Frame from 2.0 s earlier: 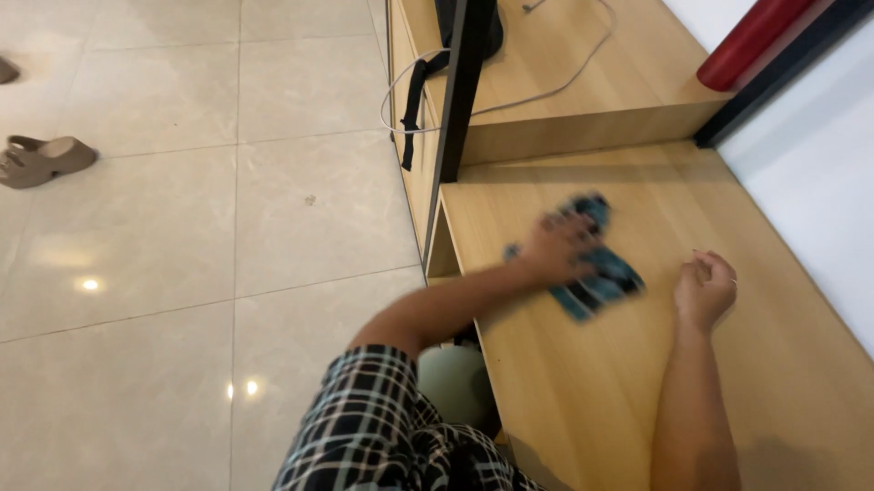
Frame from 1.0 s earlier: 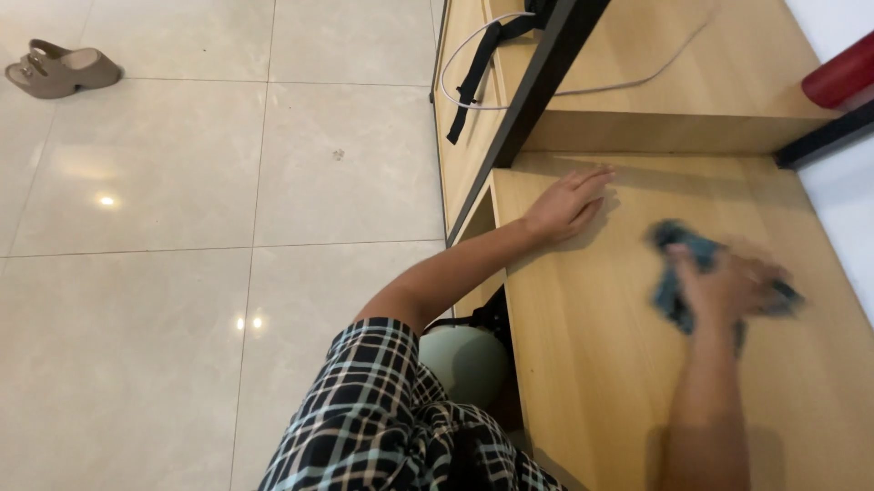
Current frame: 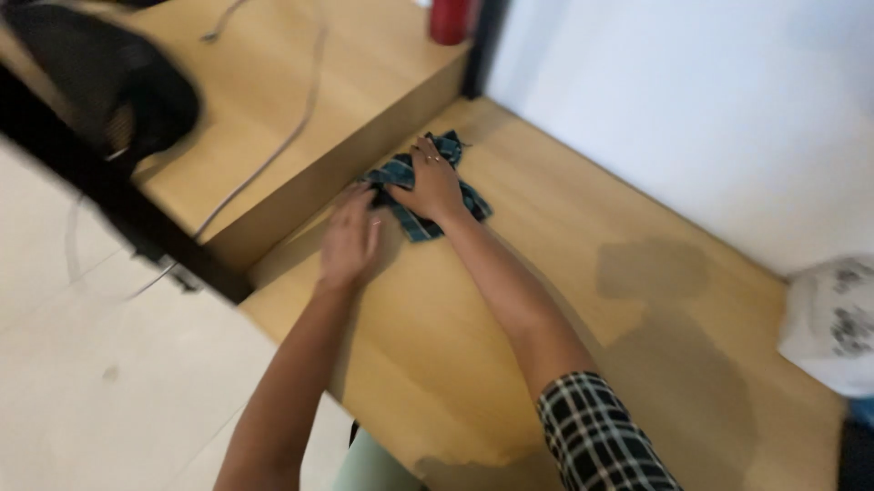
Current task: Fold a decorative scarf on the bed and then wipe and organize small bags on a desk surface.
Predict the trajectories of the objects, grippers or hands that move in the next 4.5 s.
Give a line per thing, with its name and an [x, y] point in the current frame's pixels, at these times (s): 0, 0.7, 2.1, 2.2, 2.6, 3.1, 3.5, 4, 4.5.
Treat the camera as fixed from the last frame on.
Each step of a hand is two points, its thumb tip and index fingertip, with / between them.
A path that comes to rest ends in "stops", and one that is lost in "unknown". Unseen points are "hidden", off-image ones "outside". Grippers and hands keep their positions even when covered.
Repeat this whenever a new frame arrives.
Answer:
teal plaid cloth: [426, 185] [686, 309] [586, 477] outside outside outside [676, 364] [543, 371] [492, 447]
left hand: [377, 218]/[369, 190] [394, 220]/[397, 209] [618, 386]/[632, 357] [617, 390]/[634, 358] [610, 384]/[623, 348] [570, 414]/[567, 369] [507, 453]/[488, 413] [459, 450]/[424, 423] [549, 459]/[514, 407]
right hand: [397, 194]/[419, 145] [658, 284]/[706, 268] [550, 451]/[614, 418] [572, 481]/[631, 442] outside outside/[623, 479] [631, 358]/[655, 312] [504, 384]/[503, 326] [495, 365]/[483, 326]

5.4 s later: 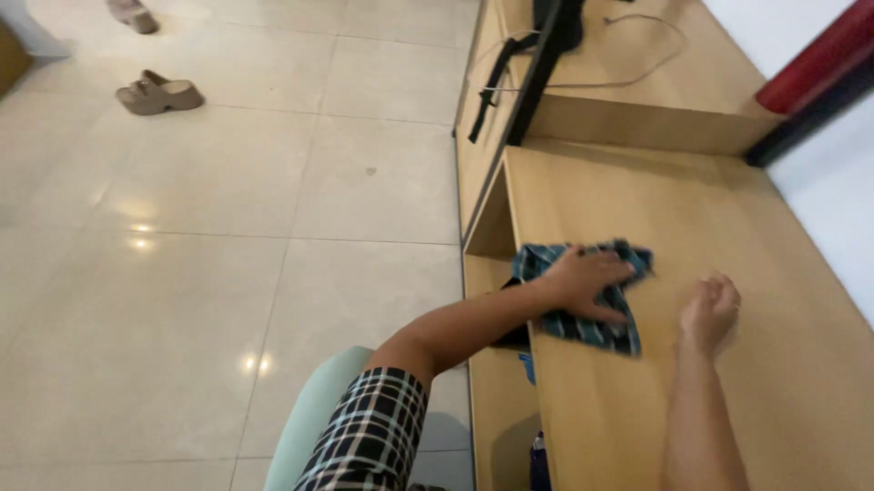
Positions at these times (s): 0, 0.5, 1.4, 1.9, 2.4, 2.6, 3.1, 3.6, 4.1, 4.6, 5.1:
teal plaid cloth: [587, 293] [552, 328] [574, 291] [722, 305] [617, 229] [720, 262] [788, 374] outside outside outside outside
left hand: [621, 329]/[630, 270] [593, 336]/[577, 274] [614, 300]/[595, 250] [578, 240]/[579, 216] [586, 247]/[575, 217] [585, 245]/[571, 213] [586, 248]/[574, 212] [586, 270]/[578, 234] outside/[790, 451] outside outside
right hand: [708, 280]/[721, 278] [694, 279]/[708, 273] [672, 265]/[683, 257] [670, 291]/[708, 258] [590, 228]/[613, 195] [686, 246]/[719, 224] [741, 356]/[784, 337] outside outside outside outside

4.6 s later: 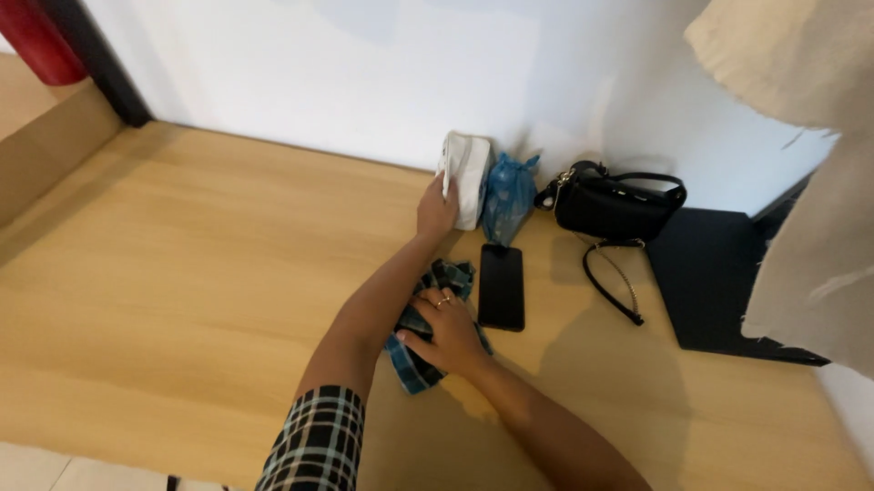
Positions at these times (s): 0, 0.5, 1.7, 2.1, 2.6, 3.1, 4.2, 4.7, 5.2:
teal plaid cloth: [434, 325] [414, 320] stops
white floral pouch: [464, 177] [366, 184] [319, 140] [322, 150] [322, 150] [322, 150] [322, 150] [322, 150] [334, 148]
black handbag with chain strap: [613, 206] [613, 206] [613, 206] [613, 206] [610, 207] [599, 203] [368, 170] [399, 177] [410, 181]
left hand: [456, 180]/[441, 173] [330, 156]/[314, 148] [337, 182]/[303, 147] [334, 212]/[303, 176] [334, 214]/[307, 181] [336, 214]/[312, 187] [468, 340]/[478, 334] [309, 265]/[304, 263] [323, 189]/[308, 156]
right hand: [400, 334]/[409, 297] [398, 331]/[406, 294] [406, 303]/[410, 278] [622, 207]/[669, 208] [634, 208]/[668, 196] [610, 205]/[646, 201] [385, 176]/[446, 139] [415, 180]/[452, 161] [423, 176]/[447, 168]

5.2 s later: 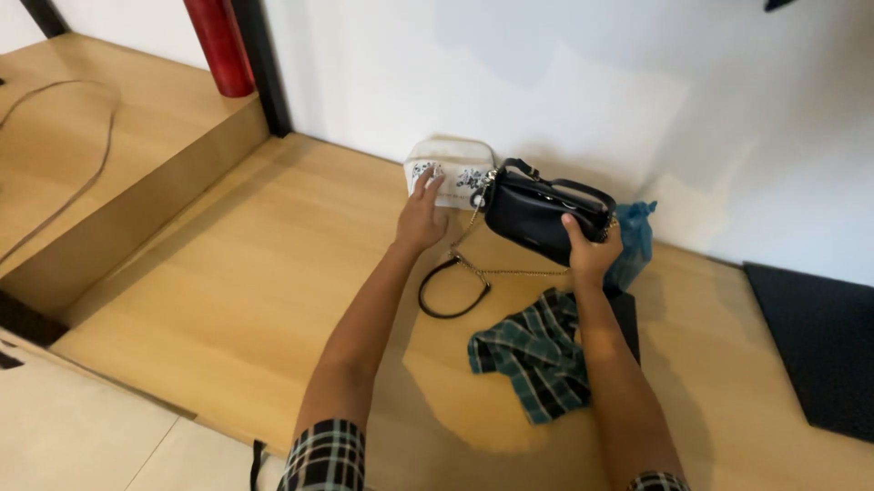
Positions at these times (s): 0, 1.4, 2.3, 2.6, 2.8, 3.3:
white floral pouch: [451, 172] [406, 201] [420, 169] [423, 171] [426, 173] [432, 174]
black handbag with chain strap: [546, 215] [467, 176] [476, 188] [467, 188] [472, 193] [475, 191]
left hand: [453, 213]/[442, 179] [402, 204]/[359, 163] [420, 200]/[402, 173] [427, 206]/[412, 183] [430, 205]/[403, 170] [438, 204]/[413, 176]
right hand: [567, 213]/[591, 207] [478, 197]/[506, 177] [452, 235]/[490, 191] [445, 230]/[476, 192] [456, 239]/[493, 193] [465, 242]/[495, 180]

